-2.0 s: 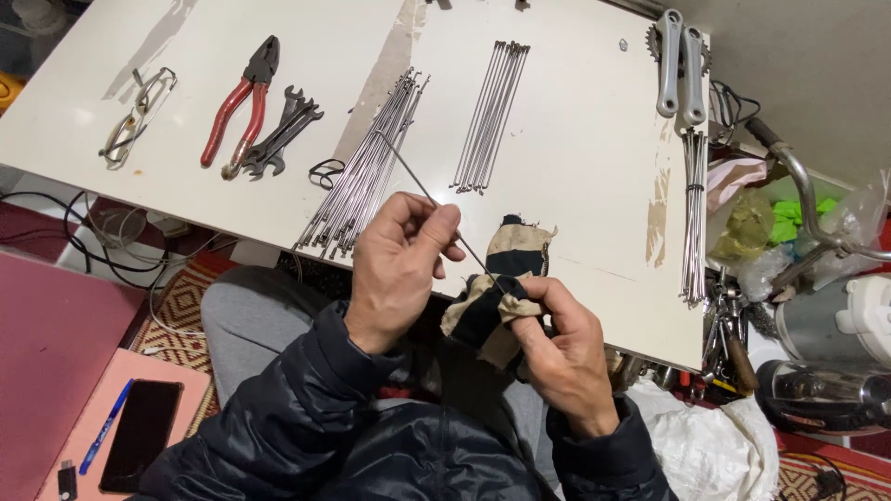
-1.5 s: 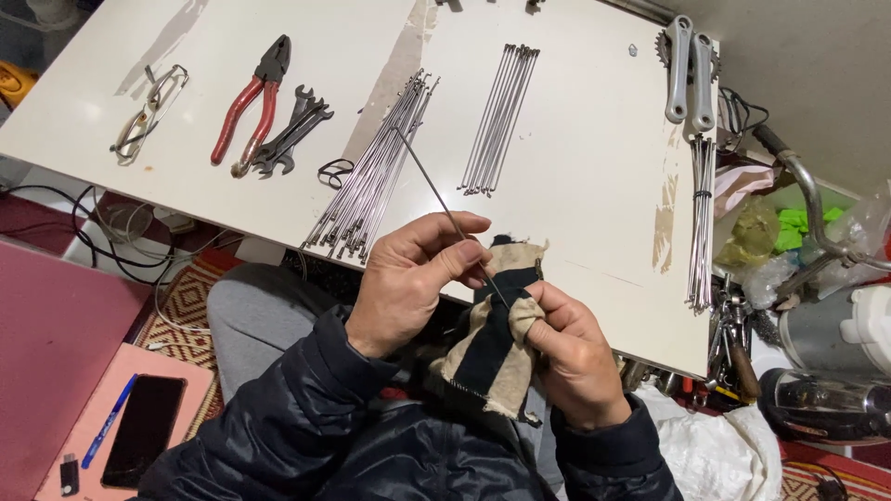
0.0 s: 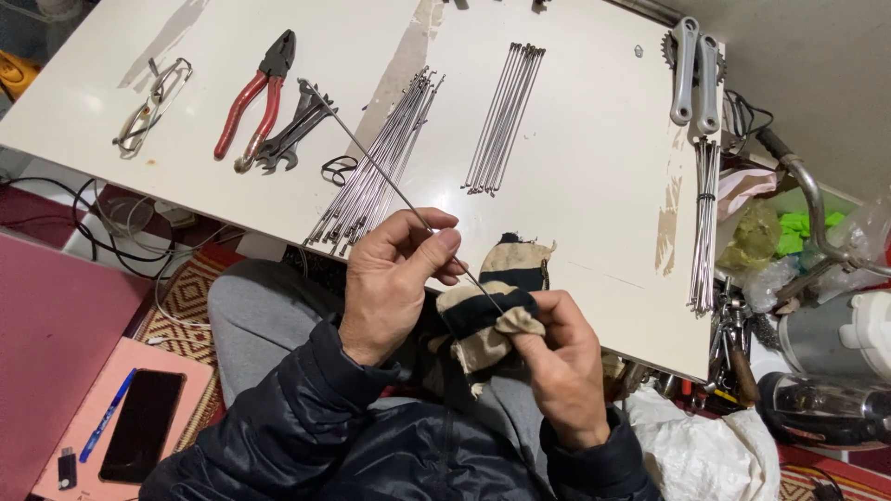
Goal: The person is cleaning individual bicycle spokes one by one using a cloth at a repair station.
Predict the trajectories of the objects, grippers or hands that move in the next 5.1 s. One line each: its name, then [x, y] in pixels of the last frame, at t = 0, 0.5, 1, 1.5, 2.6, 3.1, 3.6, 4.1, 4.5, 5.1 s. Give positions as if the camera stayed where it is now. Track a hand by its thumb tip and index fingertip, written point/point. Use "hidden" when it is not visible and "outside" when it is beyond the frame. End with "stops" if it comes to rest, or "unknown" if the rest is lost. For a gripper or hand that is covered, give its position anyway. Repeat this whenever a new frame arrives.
metal bicycle spoke: [406, 203] [415, 199] [406, 192] [409, 193] [387, 216] [394, 215] [400, 216] [400, 212] [386, 218] [396, 212]
left hand: [454, 235]/[456, 226] [459, 241]/[464, 216] [465, 242]/[475, 218] [474, 250]/[479, 233] [479, 289]/[488, 295] [478, 286]/[481, 298] [485, 284]/[471, 301] [479, 288]/[487, 298] [479, 281]/[477, 291] [482, 286]/[483, 303]
right hand: [512, 322]/[514, 310] [514, 339]/[517, 314] [522, 317]/[523, 306] [508, 331]/[504, 319] [505, 315]/[498, 320] [505, 318]/[500, 319] [505, 324]/[502, 312] [506, 316]/[500, 312] [502, 322]/[500, 305] [511, 312]/[501, 315]

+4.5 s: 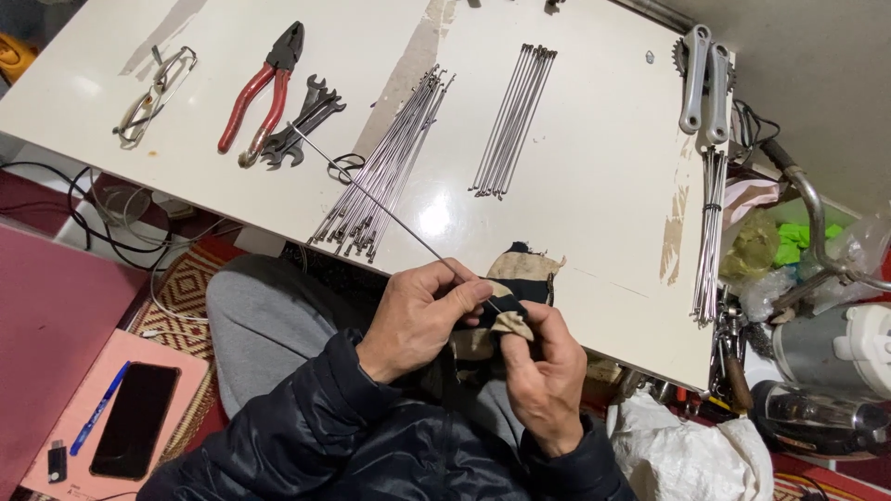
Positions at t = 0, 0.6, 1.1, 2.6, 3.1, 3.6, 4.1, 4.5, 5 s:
beige and black striped cloth: [508, 303] [502, 328] [503, 310] [514, 304] [571, 302] [529, 302] [533, 296] [577, 302] [579, 301]
metal bicycle spoke: [397, 220] [407, 214] [375, 189] [590, 267] [591, 288] [633, 237] [610, 247] [601, 295] [509, 218]
left hand: [490, 287]/[487, 297] [494, 293]/[494, 310] [466, 246]/[473, 259] [496, 321]/[490, 337] [464, 349]/[468, 352] [515, 319]/[517, 324] [499, 332]/[496, 345] [485, 363]/[479, 377] [456, 303]/[460, 314]
right hand: [510, 329]/[509, 311] [520, 319]/[510, 322] [539, 305]/[531, 298] [514, 318]/[510, 316] [644, 272]/[642, 275] [546, 300]/[548, 302] [552, 302]/[551, 299] [646, 279]/[641, 273] [699, 260]/[707, 250]

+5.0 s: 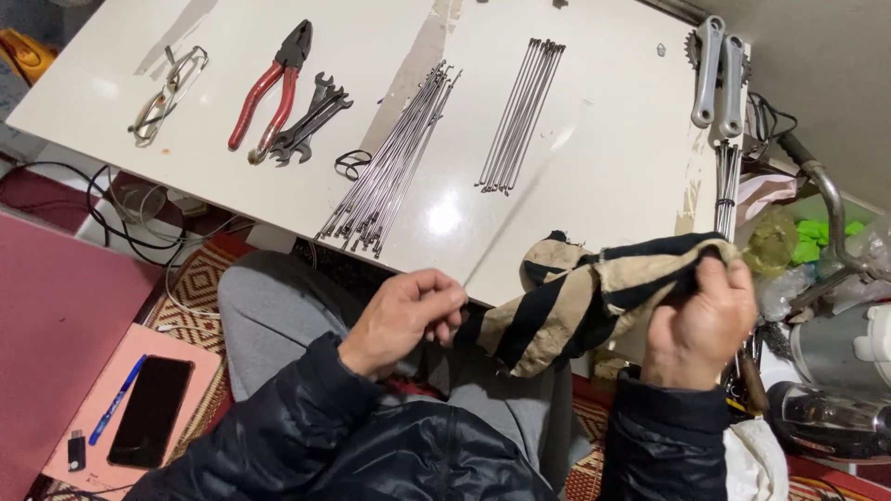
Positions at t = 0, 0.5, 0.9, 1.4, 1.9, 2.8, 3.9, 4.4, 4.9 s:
beige and black striped cloth: [585, 295] [562, 296] [568, 295] [554, 303] [554, 309] [585, 301] [554, 296] [591, 282] [565, 293]
metal bicycle spoke: [512, 212] [524, 175] [545, 185] [559, 258] [550, 232] [588, 174] [615, 243] [598, 284] [608, 259]
left hand: [459, 296]/[464, 307] [480, 257]/[482, 264] [475, 269]/[483, 272] [472, 282]/[469, 299] [490, 180]/[511, 179] [532, 248]/[541, 249] [543, 301]/[548, 298] [519, 333]/[534, 344] [519, 307]/[539, 323]
right hand: [707, 253]/[715, 243] [627, 274]/[628, 260] [635, 273]/[636, 261] [603, 262]/[610, 236] [598, 265]/[582, 254] [685, 262]/[679, 244] [579, 278]/[613, 235] [650, 250]/[681, 218] [613, 269]/[648, 226]

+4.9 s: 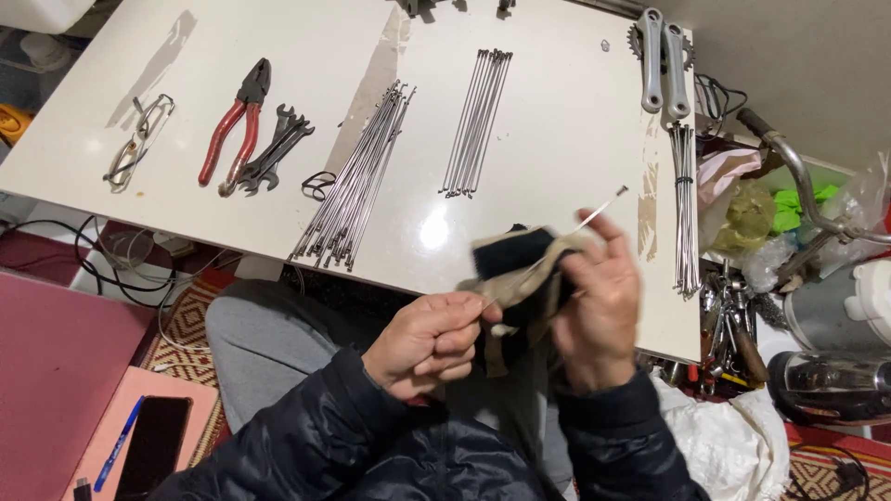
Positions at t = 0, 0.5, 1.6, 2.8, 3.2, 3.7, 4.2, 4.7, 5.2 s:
beige and black striped cloth: [521, 285] [508, 282] [503, 274] [523, 277] [530, 279] [529, 275] [516, 280] stops
metal bicycle spoke: [554, 248] [555, 232] [539, 224] [519, 273] [519, 278] [516, 267] [487, 127] stops
left hand: [477, 304]/[496, 316] [490, 295]/[499, 298] [492, 289]/[502, 296] [445, 341]/[454, 356] [447, 336]/[448, 346] [456, 332]/[462, 334] [465, 197]/[455, 196] [474, 141]/[461, 150] [475, 138]/[456, 139]
right hand: [561, 257]/[589, 212] [525, 264]/[552, 220] [508, 268]/[507, 244] [571, 236]/[590, 222] [583, 238]/[603, 226] [581, 232]/[602, 221] [560, 257]/[576, 233] stops

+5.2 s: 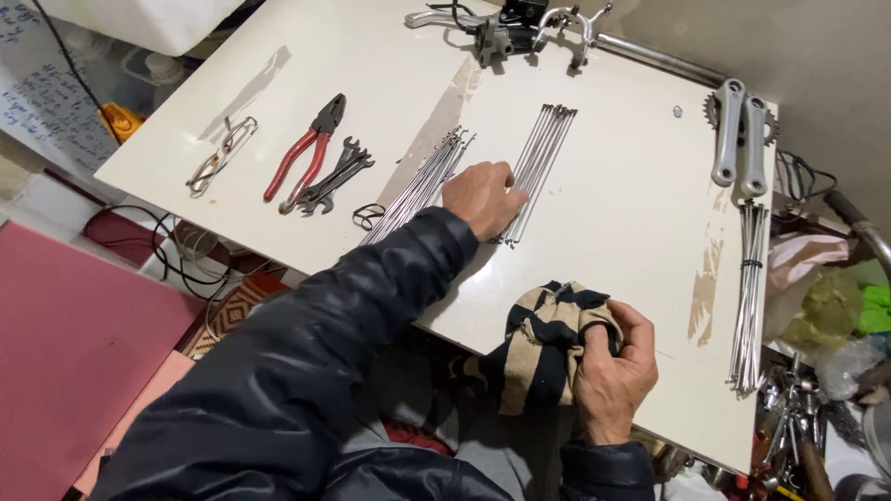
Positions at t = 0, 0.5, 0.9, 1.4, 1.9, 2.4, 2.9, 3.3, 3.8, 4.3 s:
beige and black striped cloth: [550, 341] [545, 344] [539, 343] [539, 343] [541, 345] [521, 337] [569, 338] [523, 335] [570, 334] [515, 336]
metal bicycle spoke: hidden hidden hidden [426, 202] [468, 205] [572, 276] [564, 343] [566, 304] [564, 356] [570, 307]
left hand: [524, 190]/[506, 188] [399, 251]/[378, 253] [398, 251]/[381, 254] [390, 250]/[389, 250] [415, 294]/[417, 299] [491, 358]/[498, 357] [466, 412]/[469, 416] [479, 382]/[474, 389] [465, 434]/[462, 435] [480, 389]/[471, 399]
right hand: [600, 323]/[609, 304] [595, 321]/[607, 304] [593, 321]/[605, 305] [593, 324]/[605, 305] [600, 319]/[607, 314] [550, 331]/[550, 322] [652, 307]/[676, 284] [556, 322]/[572, 305] [658, 295]/[664, 302] [541, 344]/[557, 318]

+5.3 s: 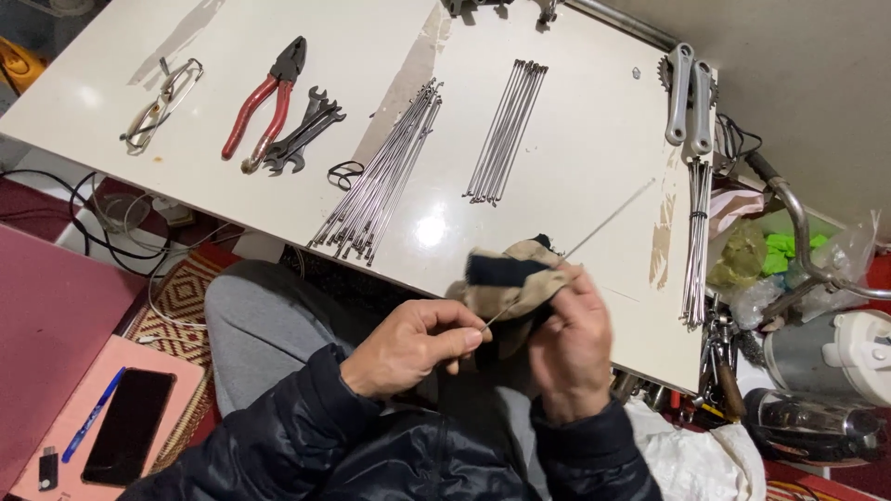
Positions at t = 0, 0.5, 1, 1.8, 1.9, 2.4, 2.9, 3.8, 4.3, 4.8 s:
beige and black striped cloth: [510, 285] [542, 284] [544, 282] [526, 292] [550, 290] [578, 290] [574, 290] [569, 297] [577, 300] [556, 293]
metal bicycle spoke: [568, 255] [553, 284] [563, 280] [556, 261] [544, 266] [531, 258] [542, 283] [533, 291] [548, 292] [534, 289]
left hand: [484, 337]/[493, 335] [468, 351]/[460, 356] [473, 352]/[480, 358] [467, 331]/[472, 335] [459, 335]/[465, 341] [443, 330]/[442, 337] [441, 345]/[442, 350] [425, 334]/[427, 341] [439, 347]/[438, 357] [468, 321]/[458, 318]
right hand: [543, 275]/[553, 270] [588, 265]/[597, 266] [609, 254]/[611, 242] [574, 282]/[585, 267] [611, 262]/[618, 268] [662, 247]/[673, 245] [651, 239]/[640, 234] [644, 264]/[642, 257] [651, 258]/[637, 255] [605, 280]/[603, 266]

